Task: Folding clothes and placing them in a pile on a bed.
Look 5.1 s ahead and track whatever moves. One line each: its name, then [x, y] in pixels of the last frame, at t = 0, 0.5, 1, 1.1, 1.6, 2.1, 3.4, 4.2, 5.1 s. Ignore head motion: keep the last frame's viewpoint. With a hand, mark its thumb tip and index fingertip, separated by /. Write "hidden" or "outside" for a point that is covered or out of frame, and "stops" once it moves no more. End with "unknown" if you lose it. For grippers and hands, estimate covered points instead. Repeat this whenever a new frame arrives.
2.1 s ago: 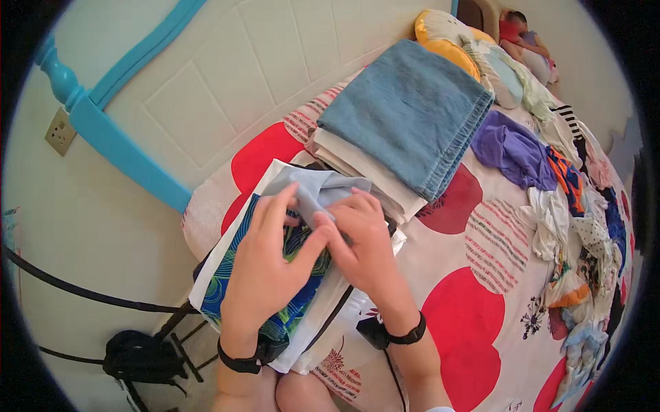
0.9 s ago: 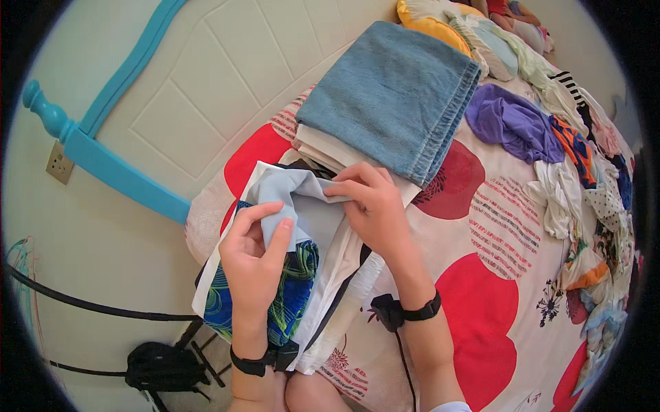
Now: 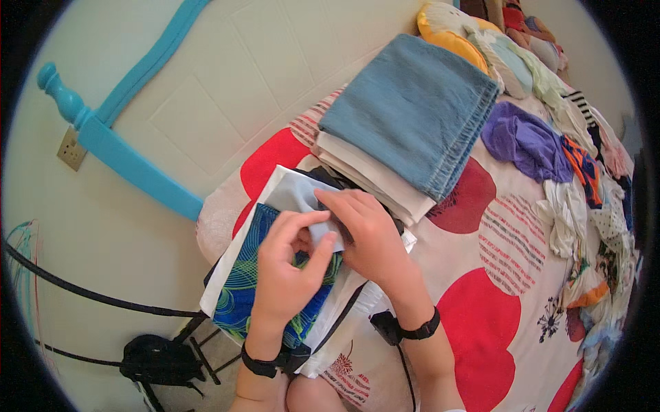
left hand: [330, 237]/[326, 217] [347, 246]/[334, 208] [343, 247]/[338, 217] [323, 247]/[315, 217] [285, 184]/[299, 175] [289, 178]/[290, 179] [292, 167]/[289, 177] [289, 189]/[295, 179] [287, 174]/[291, 170]
right hand: [342, 229]/[324, 195] [344, 245]/[326, 200] [368, 203]/[367, 188] [356, 204]/[361, 190] [350, 203]/[356, 194] [351, 200]/[355, 197] [353, 205]/[361, 205] [342, 208]/[352, 204] [340, 209]/[350, 206]

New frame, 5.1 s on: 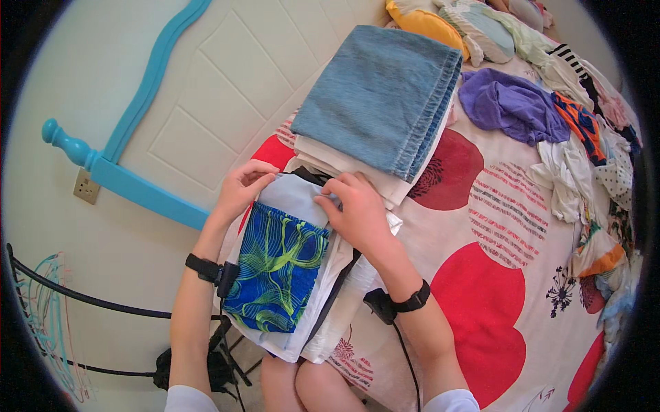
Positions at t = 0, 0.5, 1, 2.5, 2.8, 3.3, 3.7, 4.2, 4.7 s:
left hand: [273, 178]/[276, 173] [277, 188]/[280, 182] [272, 176]/[274, 176] [260, 231]/[254, 236] [261, 247]/[256, 254] [247, 239]/[245, 243] [240, 256]/[237, 257] [244, 266]/[246, 262] [238, 280]/[230, 272]
right hand: [320, 201]/[329, 198] [321, 201]/[330, 197] [323, 200]/[332, 196] [334, 192]/[337, 187] [333, 192]/[336, 188] [332, 192]/[336, 189] [332, 192]/[335, 189] [330, 190]/[332, 185] [339, 190]/[341, 184]

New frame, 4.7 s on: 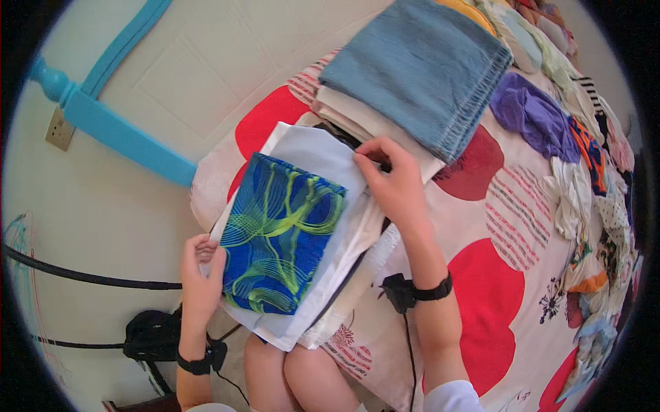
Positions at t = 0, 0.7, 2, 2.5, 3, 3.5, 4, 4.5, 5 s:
blue and green patterned shorts: [280, 233] [280, 233] [280, 233] [280, 233] [280, 233] [280, 233] [297, 233] [296, 219] [275, 204]
green, orange and cream striped shirt: [586, 275] [586, 275] [586, 275] [586, 275] [586, 275] [583, 264] [569, 301] [545, 340] [546, 335]
left hand: [224, 250]/[216, 239] [268, 185]/[274, 173] [270, 188]/[269, 180] [306, 260]/[284, 211] [290, 265]/[286, 212] [271, 381]/[261, 353] [266, 249]/[243, 243] [263, 227]/[250, 215] [269, 156]/[269, 150]
right hand: [362, 157]/[364, 151] [397, 280]/[419, 256] [376, 259]/[382, 243] [417, 354]/[411, 345] [509, 357]/[511, 351] [550, 264]/[569, 261] [518, 348]/[522, 343] [481, 386]/[488, 383] [475, 385]/[486, 379]

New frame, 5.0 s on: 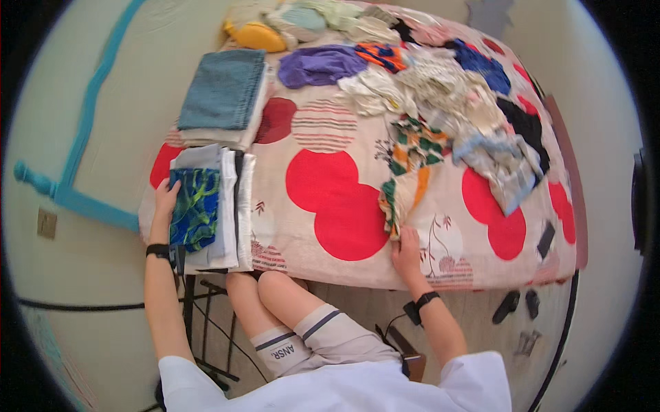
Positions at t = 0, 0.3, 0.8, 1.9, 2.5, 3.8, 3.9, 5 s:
green, orange and cream striped shirt: [410, 173] [417, 176] [408, 209] [403, 244] [398, 259] [388, 292] [402, 291] outside
left hand: [179, 181]/[178, 179] [184, 188]/[174, 181] [335, 266]/[336, 247] [382, 295]/[373, 285] [377, 273]/[364, 264] [409, 362]/[419, 357] [408, 364]/[419, 359] [363, 344]/[330, 358]
right hand: [398, 242]/[400, 232] [397, 242]/[402, 235] [372, 261]/[376, 259] [412, 271]/[408, 269] [386, 306]/[383, 302] [438, 282]/[438, 261] [452, 276]/[456, 255] [540, 322]/[545, 317]

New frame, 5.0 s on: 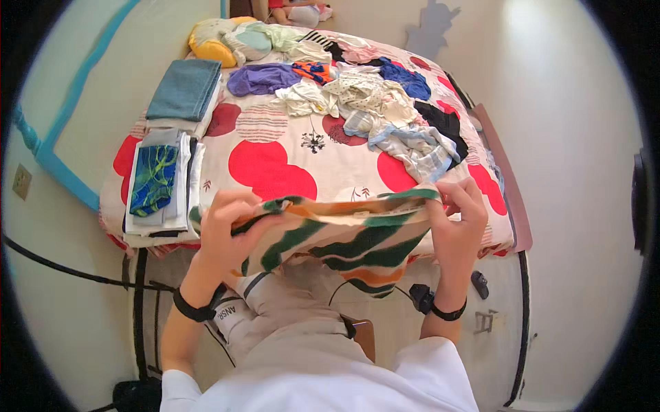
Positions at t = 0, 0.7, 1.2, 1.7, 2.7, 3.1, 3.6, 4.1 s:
green, orange and cream striped shirt: [340, 235] [351, 223] [359, 56] [291, 187] [288, 198] [292, 196] [288, 197] [286, 198]
left hand: [281, 221]/[253, 207] [292, 200]/[278, 192] [272, 9]/[253, 4] [277, 250]/[270, 242] [235, 223]/[228, 232] [205, 228]/[213, 242] [207, 238]/[208, 247] [207, 243]/[203, 248]
right hand: [433, 193]/[436, 188] [433, 197]/[433, 195] [463, 63]/[462, 54] [349, 244]/[346, 233] [359, 210]/[359, 212] [384, 236]/[380, 237] [367, 221]/[367, 223] [367, 224]/[369, 225]

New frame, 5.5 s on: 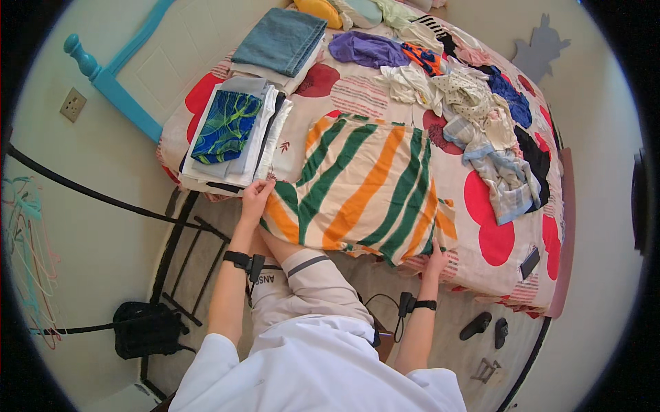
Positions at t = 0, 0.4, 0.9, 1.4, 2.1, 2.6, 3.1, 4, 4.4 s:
green, orange and cream striped shirt: [363, 187] [364, 187] [368, 188] [365, 188] [401, 84] [395, 97] [371, 182] [372, 181] [378, 180]
left hand: [273, 182]/[275, 186] [269, 200]/[263, 198] [264, 221]/[263, 216] [249, 209]/[247, 206] [270, 21]/[263, 20] [251, 78]/[250, 69] [256, 188]/[260, 183] [254, 191]/[252, 191] [322, 140]/[319, 137]
right hand: [436, 238]/[434, 242] [437, 239]/[439, 241] [395, 253]/[394, 257] [401, 251]/[393, 256] [524, 92]/[512, 95] [505, 172]/[503, 192] [413, 248]/[408, 248] [462, 233]/[460, 236] [450, 242]/[462, 242]

